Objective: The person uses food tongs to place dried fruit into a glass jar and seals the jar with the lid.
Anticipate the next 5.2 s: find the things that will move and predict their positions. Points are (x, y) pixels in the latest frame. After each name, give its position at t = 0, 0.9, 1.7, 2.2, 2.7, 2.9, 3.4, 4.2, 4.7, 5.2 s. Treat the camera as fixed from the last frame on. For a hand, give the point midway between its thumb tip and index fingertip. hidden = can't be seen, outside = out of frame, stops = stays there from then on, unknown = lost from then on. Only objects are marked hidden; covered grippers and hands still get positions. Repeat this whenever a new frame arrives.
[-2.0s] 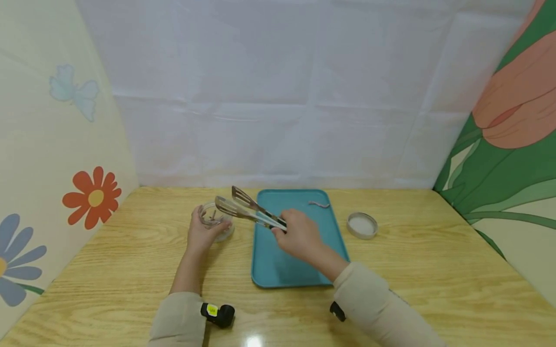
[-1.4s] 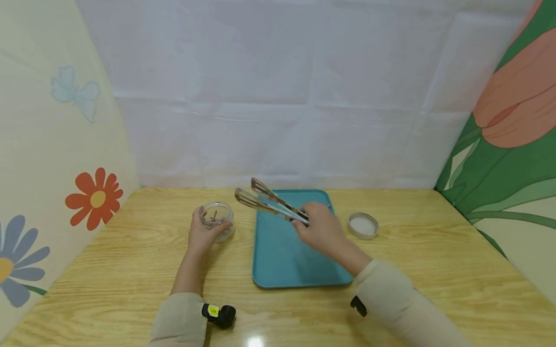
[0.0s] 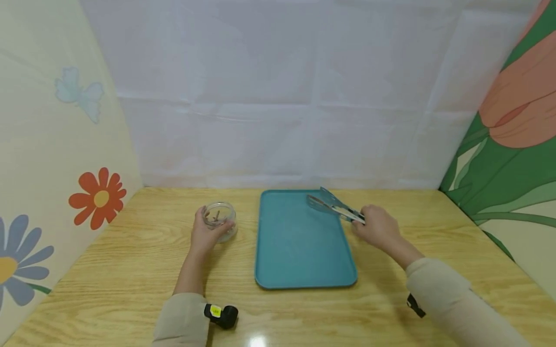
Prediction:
metal food tongs: (346, 212) (346, 216) (344, 219) (345, 219) (344, 205) (340, 200) (321, 188) (273, 190) (256, 207) (254, 218)
dried fruit strip: (320, 203) (320, 203) (319, 207) (319, 207) (315, 189) (310, 183) (288, 169) (235, 171) (218, 191) (216, 203)
right hand: (349, 223) (349, 225) (347, 230) (346, 229) (349, 218) (345, 213) (325, 202) (278, 205) (260, 221) (257, 230)

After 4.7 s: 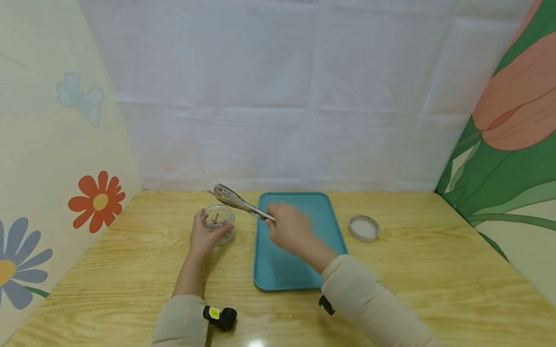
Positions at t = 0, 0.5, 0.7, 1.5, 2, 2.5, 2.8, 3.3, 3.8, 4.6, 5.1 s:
metal food tongs: (254, 209) (252, 220) (252, 219) (256, 214) (267, 207) (292, 199) (309, 196) (344, 193) (372, 193) (402, 205) (407, 214)
dried fruit strip: (216, 193) (215, 204) hidden hidden hidden hidden hidden hidden hidden hidden hidden
right hand: (258, 222) (254, 232) (255, 232) (259, 227) (270, 220) (293, 212) (311, 209) (346, 205) (376, 206) (403, 220) (409, 232)

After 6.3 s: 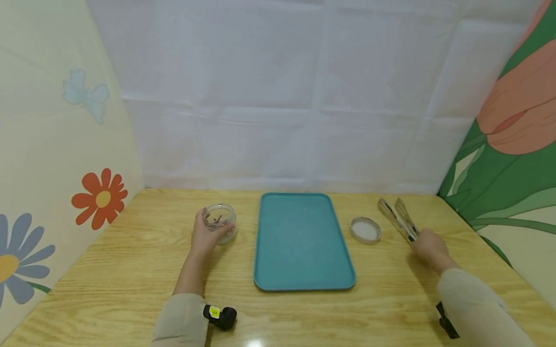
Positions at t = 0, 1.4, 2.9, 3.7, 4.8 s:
clear glass jar: (221, 224) (221, 224) (221, 223) (228, 216) (263, 215)
round jar lid: (366, 229) (364, 228) (367, 230) (371, 226) (349, 214)
left hand: (208, 214) (209, 214) (211, 218) (218, 211) (255, 210)
right hand: (410, 246) (358, 226) (359, 236) (359, 229) (337, 215)

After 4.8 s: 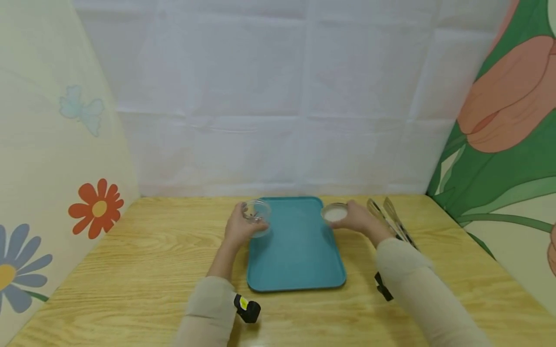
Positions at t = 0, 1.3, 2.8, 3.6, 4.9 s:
clear glass jar: (256, 218) (283, 225) (293, 223) stops
round jar lid: (335, 213) (308, 208) (291, 216) (291, 217) (294, 220)
left hand: (248, 213) (275, 220) (287, 222) stops
right hand: (327, 216) (296, 205) (277, 212) (276, 219) (280, 217)

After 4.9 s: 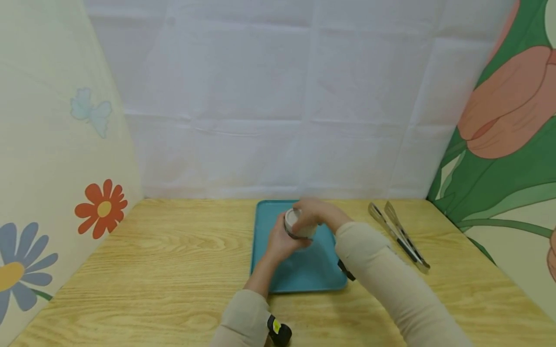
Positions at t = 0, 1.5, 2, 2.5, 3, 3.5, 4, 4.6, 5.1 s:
clear glass jar: (299, 227) (300, 230) (300, 230) (302, 230) (301, 229) (283, 220) (239, 210) (220, 219) (218, 225)
round jar lid: (297, 222) (300, 224) (298, 224) (301, 225) (300, 223) (283, 210) (237, 200) (217, 210) (216, 216)
left hand: (292, 225) (293, 225) (293, 225) (296, 226) (294, 225) (275, 215) (230, 205) (210, 215) (208, 221)
right hand: (282, 219) (283, 213) (282, 221) (286, 223) (283, 220) (285, 183) (304, 186) (320, 206) unknown

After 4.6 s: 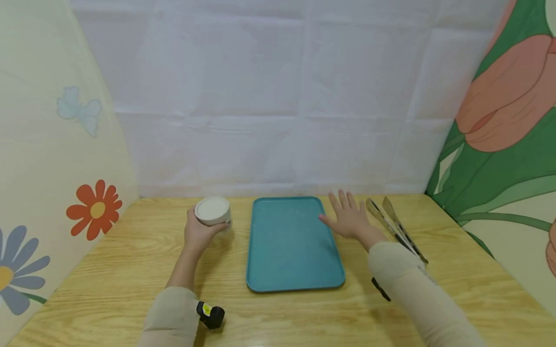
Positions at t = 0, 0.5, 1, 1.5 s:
clear glass jar: (215, 218) (213, 225) (210, 228) (210, 229)
round jar lid: (212, 209) (211, 215) (208, 219) (207, 219)
left hand: (205, 214) (203, 220) (199, 223) (189, 219)

